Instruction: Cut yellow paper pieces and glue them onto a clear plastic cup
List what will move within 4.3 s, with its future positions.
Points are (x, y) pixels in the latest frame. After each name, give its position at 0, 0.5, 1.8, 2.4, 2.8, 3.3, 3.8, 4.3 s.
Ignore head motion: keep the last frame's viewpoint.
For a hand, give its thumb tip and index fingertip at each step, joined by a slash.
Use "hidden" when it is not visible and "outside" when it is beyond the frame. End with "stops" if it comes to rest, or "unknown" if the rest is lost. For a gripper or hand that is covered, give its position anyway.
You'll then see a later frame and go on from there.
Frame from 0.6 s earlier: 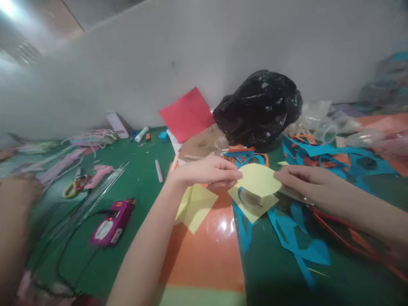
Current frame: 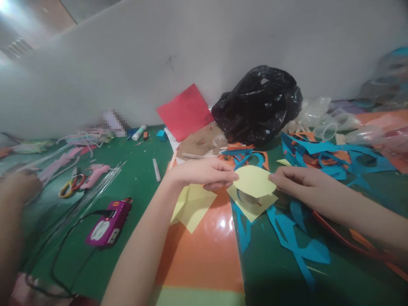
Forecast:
round yellow paper cutout: (254, 180) (255, 181) (256, 182) (248, 182) (246, 180) (255, 178) stops
left hand: (247, 179)/(223, 187) (245, 178)/(226, 188) (245, 179)/(228, 189) (245, 170)/(228, 186) (221, 148)/(221, 160) (221, 175)/(228, 164) (255, 195)/(260, 174) (255, 189)/(262, 174)

